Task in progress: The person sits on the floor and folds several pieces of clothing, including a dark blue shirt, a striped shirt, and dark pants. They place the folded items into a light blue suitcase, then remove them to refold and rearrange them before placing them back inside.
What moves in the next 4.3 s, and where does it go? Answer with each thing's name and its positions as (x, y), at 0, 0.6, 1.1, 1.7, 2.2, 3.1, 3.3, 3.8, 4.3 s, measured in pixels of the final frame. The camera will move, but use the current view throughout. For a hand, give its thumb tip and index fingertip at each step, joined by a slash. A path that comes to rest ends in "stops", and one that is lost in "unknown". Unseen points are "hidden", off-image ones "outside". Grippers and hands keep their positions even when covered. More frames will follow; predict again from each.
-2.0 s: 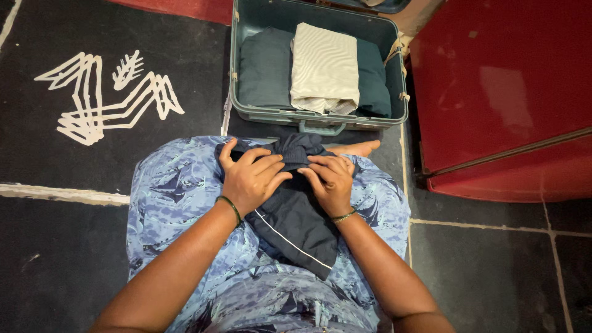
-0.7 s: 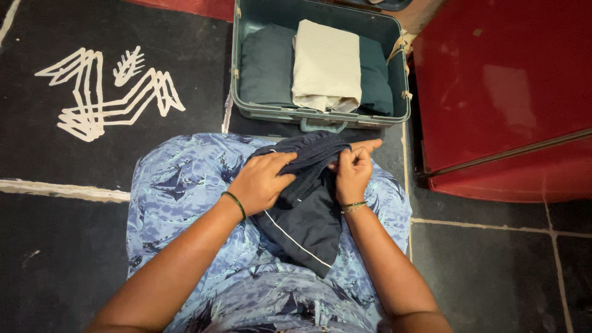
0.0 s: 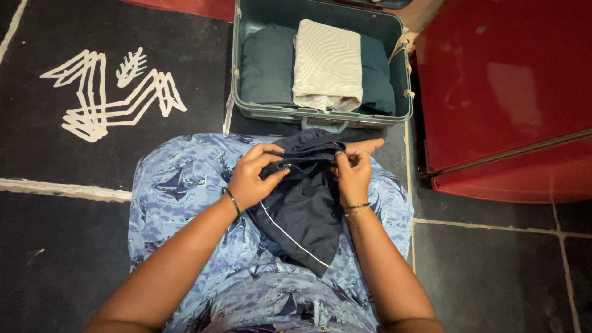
navy shorts with white piping: (300, 199) (295, 199) (293, 201) (294, 206) (292, 203) (295, 206) (294, 206) (294, 202) (283, 207)
left hand: (285, 173)/(280, 161) (278, 166)/(283, 161) (279, 163)/(285, 158) (290, 180)/(289, 160) (277, 165)/(276, 152) (273, 199)/(293, 177) (274, 196)/(289, 177) (268, 179)/(268, 167) (276, 155)/(279, 135)
right hand: (339, 150)/(344, 150) (296, 180)/(299, 173) (301, 181)/(302, 177) (288, 197)/(292, 188) (298, 189)/(292, 188) (297, 195)/(290, 196) (296, 196)/(291, 195) (292, 197)/(291, 193) (311, 236)/(320, 233)

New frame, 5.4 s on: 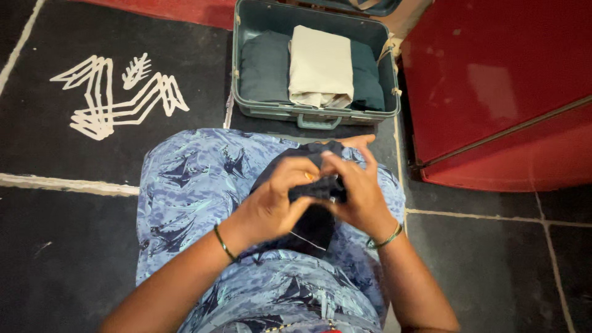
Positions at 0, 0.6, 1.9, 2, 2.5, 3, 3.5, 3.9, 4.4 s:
navy shorts with white piping: (305, 196) (440, 120) (265, 196) (259, 192) (245, 200) (242, 208) (251, 208) (242, 178) (222, 168)
left hand: (316, 201)/(309, 177) (297, 195)/(297, 176) (224, 188)/(209, 151) (216, 180)/(211, 142) (202, 146)/(188, 114) (178, 151)/(186, 143) (206, 165)/(181, 148) (159, 150)/(153, 135) (133, 150)/(128, 152)
right hand: (312, 200)/(325, 155) (511, 85)/(541, 84) (315, 143)/(322, 133) (278, 123)/(289, 102) (254, 142)/(257, 141) (241, 203)/(212, 192) (303, 178)/(319, 148) (325, 167)/(338, 149) (289, 158)/(283, 118)

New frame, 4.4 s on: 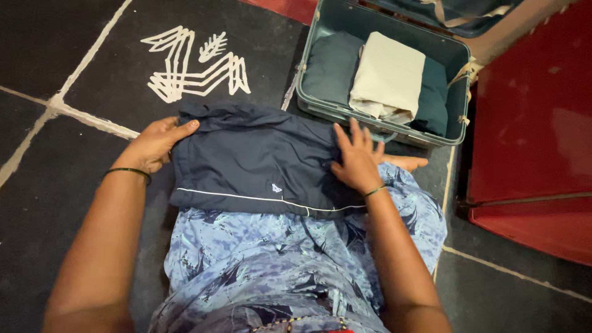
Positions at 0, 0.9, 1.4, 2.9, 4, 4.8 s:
navy shorts with white piping: (268, 162) (265, 172) (297, 167) (302, 169) (324, 172) (337, 169)
left hand: (196, 125)/(188, 125) (177, 132)/(198, 141) (264, 155)/(262, 117) (294, 194)/(296, 142) (300, 151)/(304, 136) (302, 151)/(301, 167)
right hand: (334, 169)/(340, 128) (256, 201)/(253, 182) (246, 230)/(255, 185) (334, 161)/(349, 143) (335, 165)/(332, 152) (367, 169)/(375, 163)

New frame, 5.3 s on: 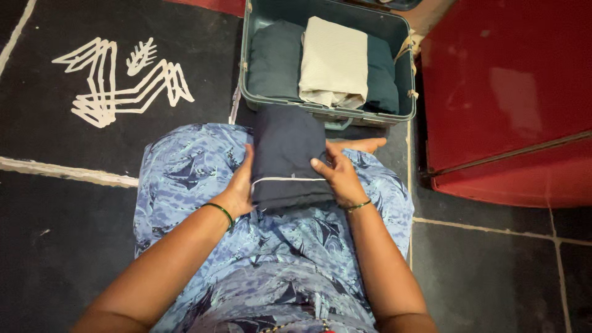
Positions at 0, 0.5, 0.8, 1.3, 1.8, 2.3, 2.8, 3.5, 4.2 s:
navy shorts with white piping: (290, 159) (283, 152) (312, 128) (274, 48) (264, 57) stops
light blue hard suitcase: (327, 60) (327, 60) (327, 60) (327, 60) (327, 60) (334, 35) (329, 69) (326, 45) (326, 45)
left hand: (249, 148)/(280, 160) (243, 134)/(280, 146) (282, 135)/(300, 137) (312, 140)/(317, 147) (308, 143)/(313, 149) (309, 143)/(313, 150) (306, 141)/(311, 145) (308, 134)/(312, 138) (306, 133)/(301, 128)
right hand: (312, 163)/(315, 141) (310, 155)/(314, 130) (335, 129)/(347, 108) (297, 53)/(307, 33) outside outside (340, 107)/(336, 111) (312, 129)/(314, 131) (303, 138)/(301, 133)

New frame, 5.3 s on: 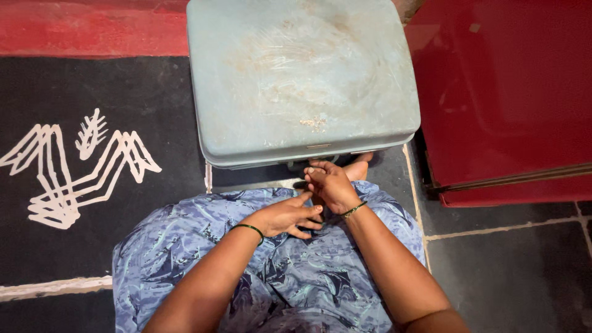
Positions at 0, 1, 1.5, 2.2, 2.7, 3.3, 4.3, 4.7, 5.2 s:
light blue hard suitcase: (303, 81) (303, 81) (301, 80) (308, 75) (298, 52) (303, 63) stops
cream ribbed garment: (291, 96) (291, 96) (291, 96) (291, 96) (291, 96) (291, 96) (295, 126) (145, 173) (202, 155)
left hand: (317, 206)/(314, 194) (320, 213)/(323, 210) (319, 216)/(323, 213) (319, 216)/(324, 214) (321, 214)/(327, 210) (314, 213)/(321, 207) (242, 157)/(256, 149) (133, 173)/(125, 153) (273, 153)/(245, 116)
right hand: (312, 172)/(312, 164) (309, 172)/(309, 163) (310, 170)/(307, 163) (321, 153)/(318, 153) outside (355, 93)/(352, 92) (313, 166)/(288, 142) (289, 188)/(273, 176) (300, 194)/(296, 194)

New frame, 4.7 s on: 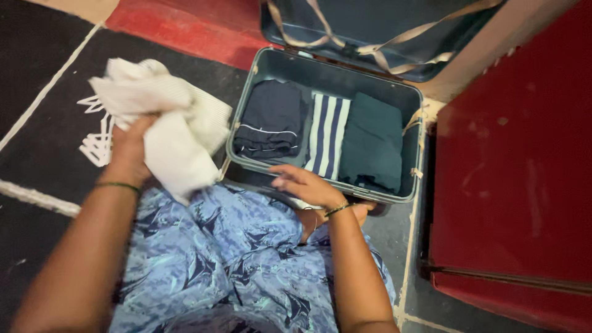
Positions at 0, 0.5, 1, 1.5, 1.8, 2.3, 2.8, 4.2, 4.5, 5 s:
navy shorts with white piping: (271, 120) (271, 120) (192, 82) (158, 128) stops
cream ribbed garment: (166, 120) (216, 129) stops
gray pants: (303, 130) (303, 130) (303, 130) (303, 130) (303, 130) (289, 119) (270, 90) (127, 131) (123, 136) (123, 136)
dark teal garment: (373, 142) (373, 142) (373, 142) (373, 142) (373, 142) (373, 142) (373, 142) (369, 134) (373, 131) (322, 78)
left hand: (157, 118)/(159, 102) (280, 154)/(268, 114) (150, 92)/(142, 80) (245, 147)/(241, 135) (285, 168)/(282, 134) (275, 140)/(256, 134) (248, 68)/(240, 80) (144, 162)/(160, 140) (168, 179)/(155, 135) (175, 182)/(163, 134)
right hand: (279, 186)/(270, 172) (288, 200)/(286, 200) (288, 199)/(289, 201) (287, 201)/(288, 202) (287, 204)/(292, 206) (285, 200)/(293, 203) (286, 201)/(294, 204) (333, 165)/(361, 142) (356, 165)/(374, 145) (324, 137)/(328, 112)

